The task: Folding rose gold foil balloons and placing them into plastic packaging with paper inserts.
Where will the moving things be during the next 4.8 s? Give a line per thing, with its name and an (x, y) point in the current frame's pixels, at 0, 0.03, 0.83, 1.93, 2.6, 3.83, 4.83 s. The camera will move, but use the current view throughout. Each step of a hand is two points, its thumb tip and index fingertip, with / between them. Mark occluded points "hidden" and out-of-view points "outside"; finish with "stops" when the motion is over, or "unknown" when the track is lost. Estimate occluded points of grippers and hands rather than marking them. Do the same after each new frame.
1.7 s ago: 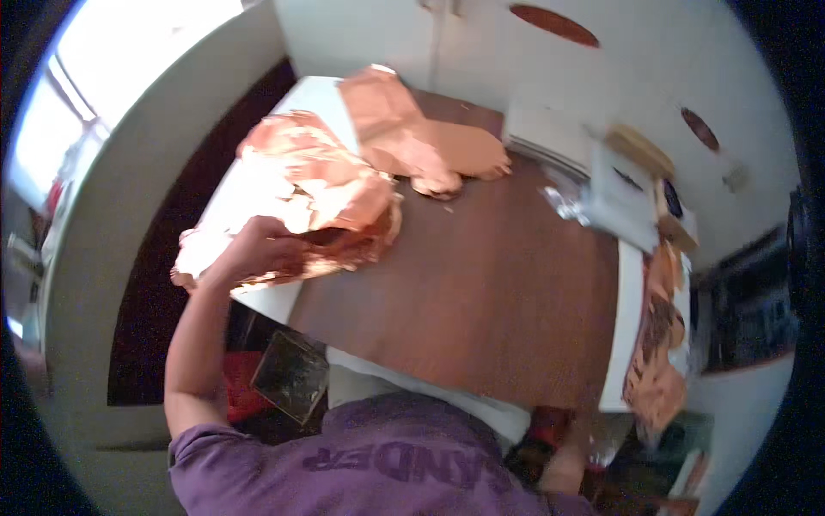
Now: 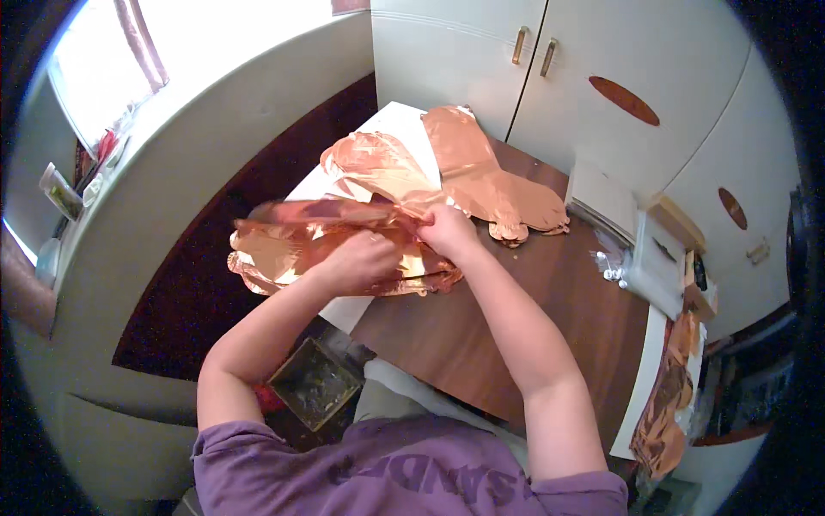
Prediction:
rose gold letter A foil balloon: (355, 213) (353, 209) (476, 184) (542, 344) (503, 327) stops
rose gold lobed foil balloon: (668, 393) (668, 393) (668, 393) (668, 393) (670, 396) hidden (535, 335)
left hand: (390, 274)/(394, 257) (389, 270)/(393, 246) (336, 211)/(322, 193) (385, 201)/(382, 176) (493, 358)/(517, 322) (642, 397)/(660, 353) (481, 335)/(500, 301)
right hand: (417, 228)/(418, 218) (413, 228)/(415, 212) (566, 176)/(554, 166) (560, 398)/(568, 357) (672, 348)/(675, 352) unknown

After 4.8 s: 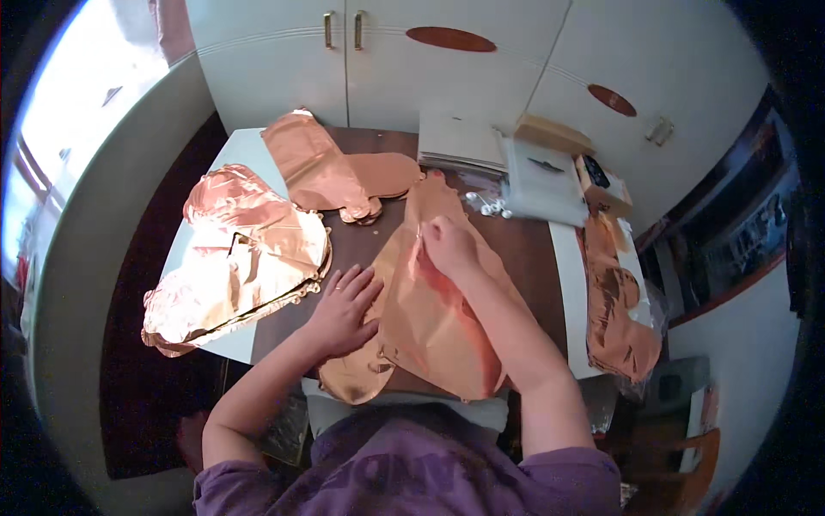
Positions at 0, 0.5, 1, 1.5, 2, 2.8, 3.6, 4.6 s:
rose gold Y-shaped foil balloon: (335, 174) (336, 172) (339, 172) (339, 172) (341, 169) (248, 21) (503, 257) (451, 334)
left hand: (375, 319)/(379, 280) (357, 223)/(362, 212) (353, 203)/(350, 203) (357, 176)/(350, 170) (348, 200)/(344, 189) (227, 47)/(225, 47) (411, 351)/(418, 303) (387, 342)/(400, 302)
right hand: (427, 226)/(433, 229) (461, 267)/(456, 245) (407, 218)/(401, 209) (374, 206)/(374, 204) (358, 177)/(361, 172) (362, 185)/(389, 151) (544, 273)/(538, 255) (455, 415)/(455, 390)

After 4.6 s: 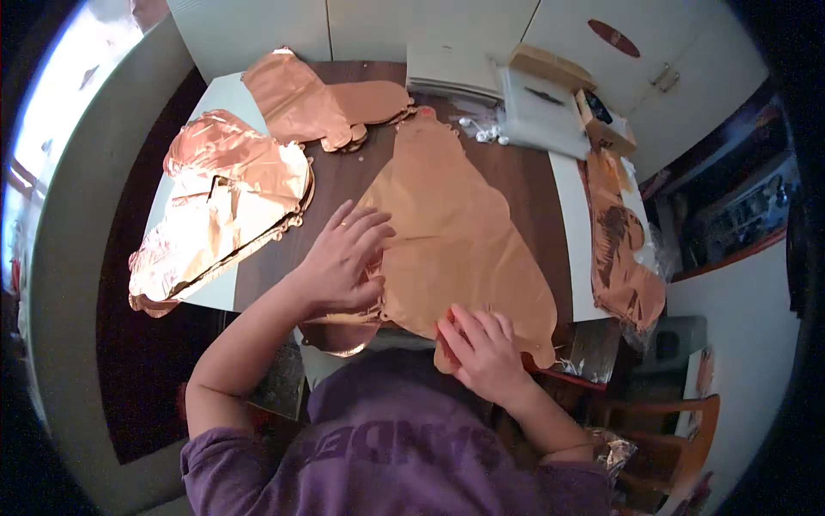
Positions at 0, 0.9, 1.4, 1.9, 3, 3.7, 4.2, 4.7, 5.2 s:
rose gold Y-shaped foil balloon: (445, 264) (443, 269) (451, 269) (457, 271) (460, 266) (462, 265) (458, 265) stops
left hand: (376, 277)/(388, 231) (373, 272)/(383, 229) (417, 271)/(425, 227) (423, 269)/(429, 227) (448, 283)/(465, 252) (452, 283)/(475, 260) (447, 286)/(470, 258) unknown
right hand: (453, 356)/(452, 328) (493, 327)/(483, 339) (481, 333)/(478, 332) (499, 325)/(492, 325) (506, 321)/(501, 319) (511, 317)/(510, 313) (477, 328)/(498, 313) (484, 330)/(495, 317) (459, 344)/(460, 327)

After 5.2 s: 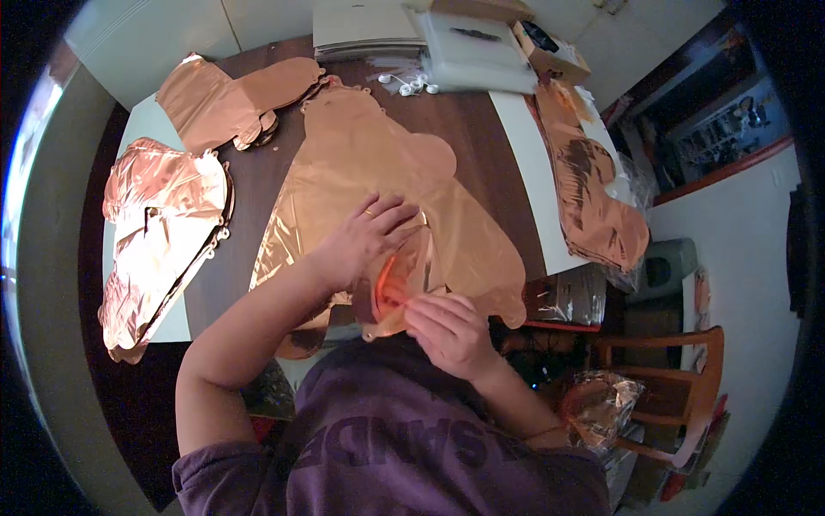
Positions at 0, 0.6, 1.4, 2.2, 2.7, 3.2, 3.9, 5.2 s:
left hand: (393, 264)/(418, 221) (391, 259)/(419, 219) (412, 267)/(432, 239) (410, 280)/(425, 237) (406, 273)/(424, 229) (376, 243)/(371, 194) (380, 243)/(372, 191) (323, 237)/(314, 191)
right hand: (420, 325)/(416, 307) (435, 277)/(435, 238) (433, 278)/(430, 238) (449, 318)/(437, 293) (450, 316)/(438, 293) (445, 161)/(458, 139) (406, 183)/(398, 154) (397, 181)/(391, 138)

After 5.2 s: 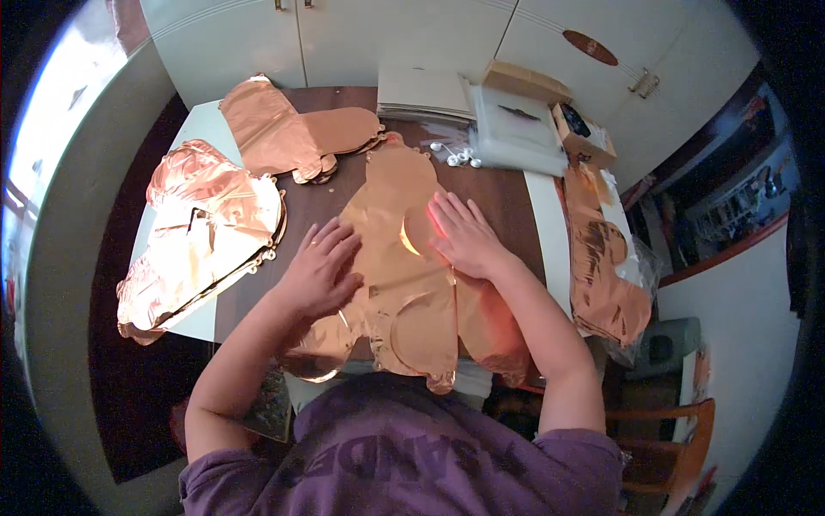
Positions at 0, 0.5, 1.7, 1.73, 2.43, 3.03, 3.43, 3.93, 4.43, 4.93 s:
rose gold letter A foil balloon: (338, 264) (338, 264) (405, 273) (403, 275) (382, 280) stops
rose gold lobed foil balloon: (412, 239) (404, 214) stops
left hand: (361, 279)/(360, 236) (354, 290)/(348, 244) (412, 303)/(416, 244) (413, 303)/(417, 244) (396, 301)/(419, 241) (405, 293)/(417, 239) (405, 292)/(417, 239) (382, 285)/(399, 241) (389, 282)/(399, 237) (444, 236)/(444, 206)

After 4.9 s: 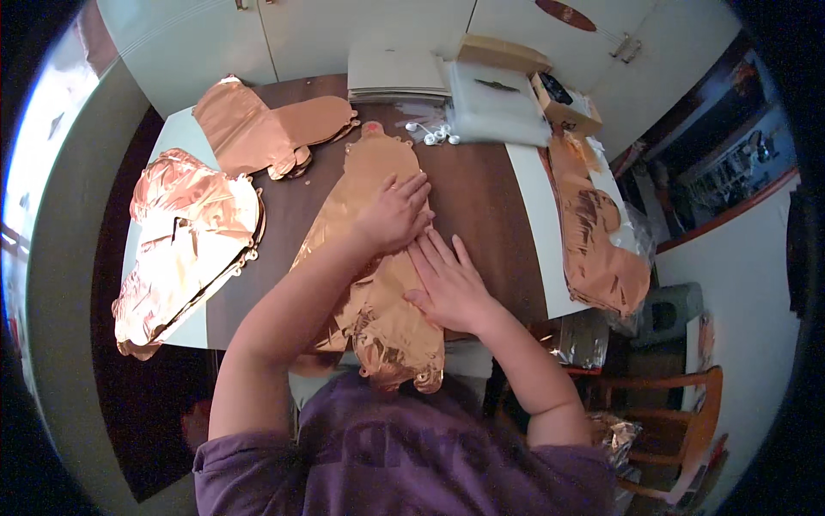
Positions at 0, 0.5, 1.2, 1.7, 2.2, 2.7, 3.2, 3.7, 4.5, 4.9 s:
rose gold letter A foil balloon: (367, 264) (367, 264) (351, 277) (389, 255) (395, 253) stops
left hand: (427, 216)/(425, 186) (410, 196)/(410, 160) (310, 356)/(305, 341) (357, 294)/(349, 256) (390, 294)/(378, 237) (387, 292)/(378, 238) (380, 285)/(368, 235) (378, 280)/(362, 230) (380, 227)/(351, 175) (400, 275)/(374, 219)
right hand: (407, 294)/(414, 239) (411, 329)/(411, 276) (424, 293)/(419, 243) (423, 292)/(418, 245) (423, 290)/(417, 245) (376, 350)/(371, 326) (368, 359)/(360, 325) (363, 361)/(357, 320) (393, 315)/(392, 280) (416, 129)/(419, 119)

